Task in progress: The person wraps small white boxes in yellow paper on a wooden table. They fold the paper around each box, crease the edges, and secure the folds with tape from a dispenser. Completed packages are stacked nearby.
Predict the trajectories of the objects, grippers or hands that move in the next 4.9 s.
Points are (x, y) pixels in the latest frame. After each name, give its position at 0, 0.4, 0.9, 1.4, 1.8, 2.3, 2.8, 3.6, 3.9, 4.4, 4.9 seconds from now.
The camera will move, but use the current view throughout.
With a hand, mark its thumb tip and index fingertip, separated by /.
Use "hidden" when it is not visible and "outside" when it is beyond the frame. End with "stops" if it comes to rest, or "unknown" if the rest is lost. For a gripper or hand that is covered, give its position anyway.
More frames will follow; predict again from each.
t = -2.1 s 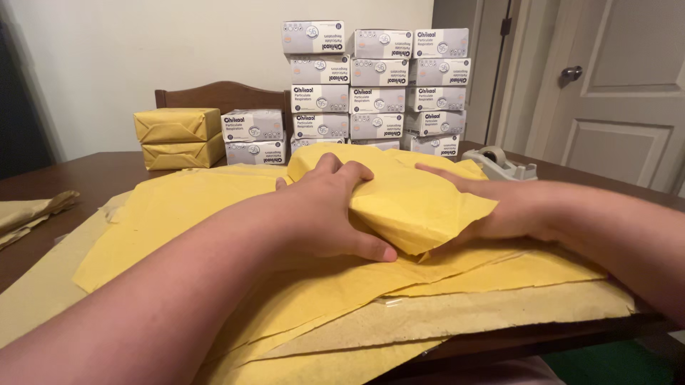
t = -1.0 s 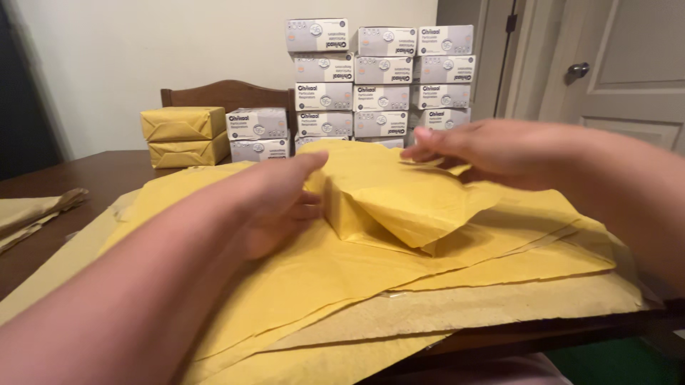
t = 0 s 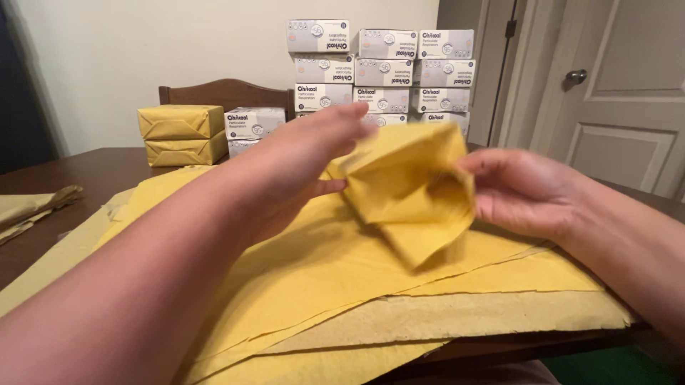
box wrapped in yellow paper: (398, 187) (393, 203) (391, 197) (390, 192) (390, 192) (392, 194) (393, 192) (391, 188) (389, 189) (390, 196) (391, 196)
left hand: (373, 124)/(371, 105) (323, 243)/(344, 236) (362, 264)/(390, 247) (359, 266)/(380, 233) (380, 268)/(404, 238) (377, 260)/(389, 250) (383, 282)/(395, 255) (427, 280)/(402, 245) (419, 261)/(402, 257) (337, 255)/(363, 230) (364, 293)/(359, 272)
right hand: (450, 165)/(430, 170) (492, 197)/(486, 200) (465, 246)/(428, 241) (467, 261)/(420, 255) (472, 261)/(423, 250) (484, 241)/(450, 244) (478, 261)/(423, 250) (473, 256)/(424, 243) (468, 273)/(422, 268) (516, 242)/(471, 240) (485, 278)/(427, 270)

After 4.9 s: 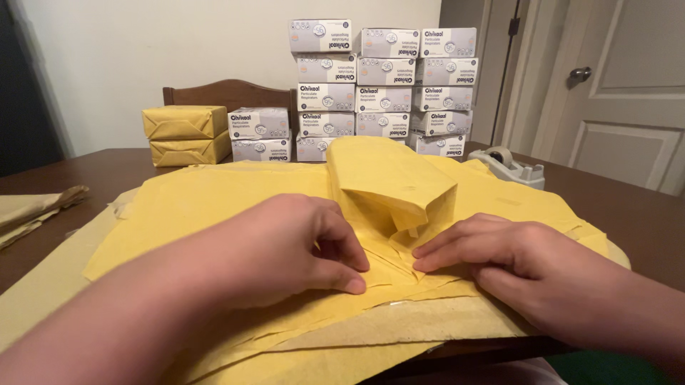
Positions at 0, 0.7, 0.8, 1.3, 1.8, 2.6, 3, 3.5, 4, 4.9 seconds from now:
left hand: (363, 291)/(358, 270) (353, 245)/(361, 233) (364, 232)/(374, 224) (374, 281)/(401, 262) (377, 304)/(402, 272) (380, 267)/(368, 259) (338, 244)/(343, 241) (312, 161)/(316, 152) (375, 224)/(363, 204) (366, 242)/(389, 235)
right hand: (483, 276)/(426, 268) (484, 280)/(425, 270) (483, 279)/(423, 269) (480, 275)/(426, 268) (477, 275)/(421, 263) (477, 275)/(421, 263) (475, 276)/(421, 263) (509, 218)/(480, 210) (447, 197)/(465, 169) (437, 250)/(399, 230)

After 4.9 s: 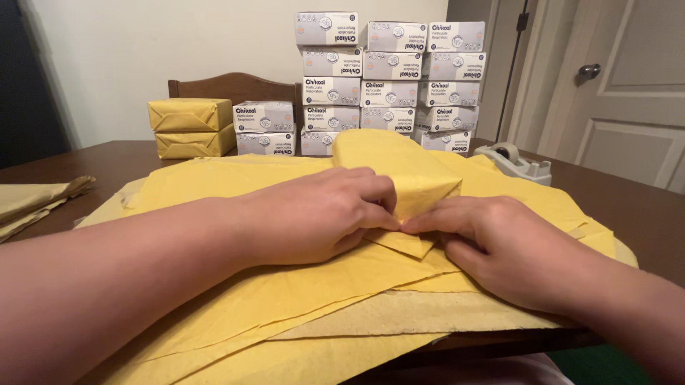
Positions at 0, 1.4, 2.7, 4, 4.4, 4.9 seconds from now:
left hand: (374, 236)/(397, 230) (399, 243)/(394, 243) (384, 244)/(377, 249) (403, 239)/(417, 169) (387, 209)/(401, 179) (383, 206)/(384, 180)
right hand: (445, 246)/(407, 226) (437, 231)/(436, 232) (416, 246)/(409, 236) (420, 225)/(420, 212) (426, 202)/(433, 191) (408, 202)/(425, 174)

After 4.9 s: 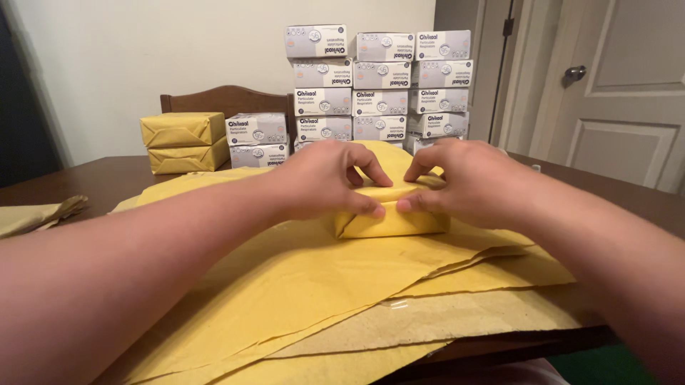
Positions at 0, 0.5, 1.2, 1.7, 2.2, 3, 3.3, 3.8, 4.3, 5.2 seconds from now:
left hand: (375, 216)/(376, 189) (378, 224)/(384, 186) (378, 221)/(384, 182) (376, 212)/(384, 185) (376, 212)/(384, 179) (379, 208)/(388, 178) stops
right hand: (400, 210)/(417, 182) (412, 220)/(421, 186) (412, 219)/(420, 204) (410, 210)/(425, 179) (407, 206)/(421, 176) (430, 167)/(428, 172) (523, 138)/(528, 141) (521, 162)/(527, 169) (537, 152)/(536, 159) (544, 170)/(542, 179)

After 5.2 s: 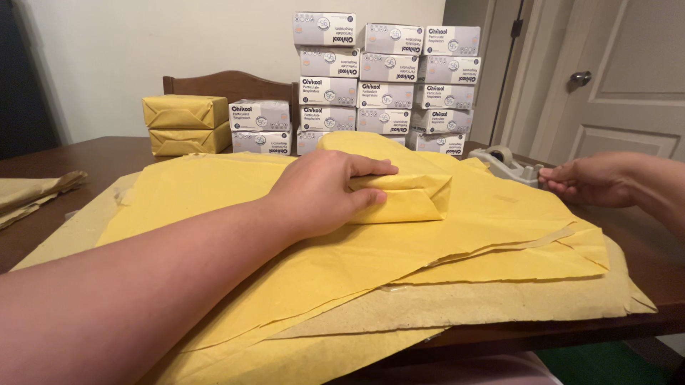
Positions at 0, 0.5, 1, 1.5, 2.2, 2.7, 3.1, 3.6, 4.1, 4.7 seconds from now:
box wrapped in yellow paper: (387, 178) (388, 175) (381, 179) (378, 179) (376, 179) (378, 180) (379, 178) (380, 169) (398, 94) (388, 210)
piece of clear tape: (537, 171) (548, 160) (411, 178) (396, 190) (393, 195) (393, 193) (396, 191) (389, 191) hidden hidden
left hand: (382, 200)/(392, 169) (382, 199)/(391, 167) (382, 200)/(374, 162) (382, 203)/(389, 176) (381, 205)/(394, 177) (381, 208)/(393, 178) (383, 193)/(389, 173) (346, 161)/(356, 160) (341, 173)/(331, 98) (280, 198)/(321, 156)
right hand: (545, 172)/(542, 180) (560, 160)/(552, 170) (430, 165)/(437, 154) (415, 177)/(435, 171) (396, 188)/(424, 183) (390, 190)/(429, 200) (427, 187)/(454, 197) (425, 157)/(419, 171) (418, 154)/(408, 116) (451, 190)/(417, 166)

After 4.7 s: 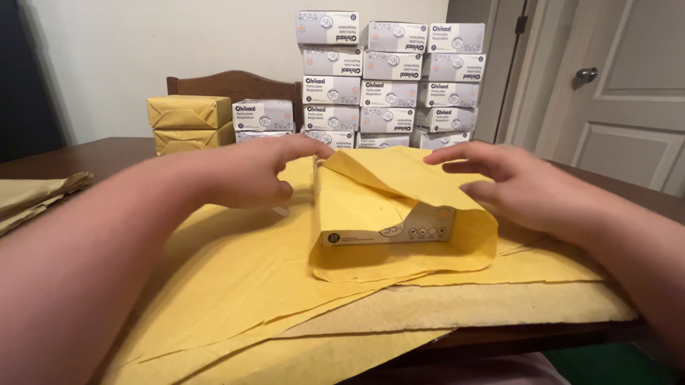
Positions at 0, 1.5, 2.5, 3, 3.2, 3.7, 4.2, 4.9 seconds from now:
box wrapped in yellow paper: (396, 209) (405, 203) (412, 203) (409, 203) (398, 201) stops
left hand: (288, 196)/(328, 154) (316, 213)/(353, 183) (389, 183)/(393, 140) (369, 192)/(377, 177) (365, 218)/(373, 212) (335, 220)/(345, 163) (365, 208)/(385, 159) (358, 193)/(383, 150)
right hand: (461, 189)/(426, 164) (497, 178)/(470, 159) (456, 139)/(462, 172) (462, 152)/(445, 171) (429, 196)/(409, 186) (441, 197)/(415, 190) (514, 159)/(488, 146) (463, 215)/(425, 209)

